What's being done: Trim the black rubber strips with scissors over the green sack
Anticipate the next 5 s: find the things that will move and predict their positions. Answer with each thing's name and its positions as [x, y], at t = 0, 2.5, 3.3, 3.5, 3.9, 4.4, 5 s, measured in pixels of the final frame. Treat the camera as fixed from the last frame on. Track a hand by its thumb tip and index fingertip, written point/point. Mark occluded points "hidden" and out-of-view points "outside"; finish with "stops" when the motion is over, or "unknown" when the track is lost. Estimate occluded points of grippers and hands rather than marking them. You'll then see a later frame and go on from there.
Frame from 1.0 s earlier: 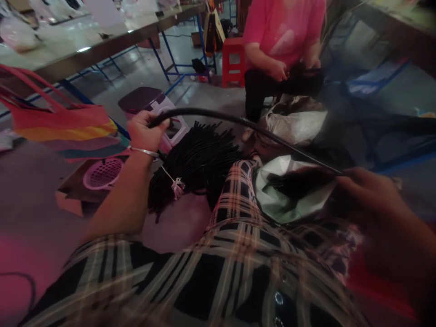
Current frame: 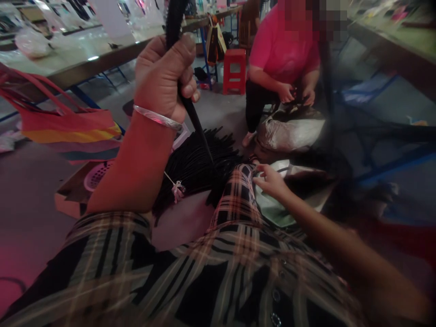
long black rubber strip: [178, 18] [288, 148] [245, 143] [248, 137] [266, 152] [258, 182] [262, 190]
left hand: [191, 43]/[184, 59] [224, 165]/[214, 133] unknown
right hand: [255, 178]/[256, 167] [349, 128]/[352, 121] [431, 90]/outside outside [298, 163]/[303, 159] [307, 205]/[308, 206] [290, 200]/[291, 199]

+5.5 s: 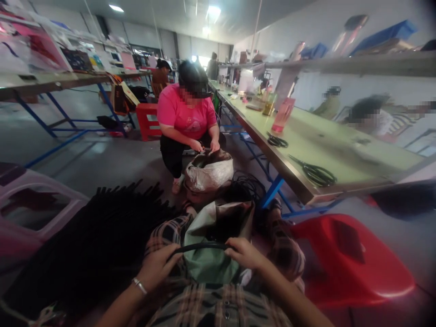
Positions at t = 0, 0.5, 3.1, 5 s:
long black rubber strip: [202, 245] [209, 249] [215, 232] [214, 240]
large black scissors: [314, 173] [314, 173] hidden [224, 265]
left hand: [179, 255]/[181, 255] [206, 252]/[203, 254] [218, 233]/[218, 230] [217, 242]/[216, 241]

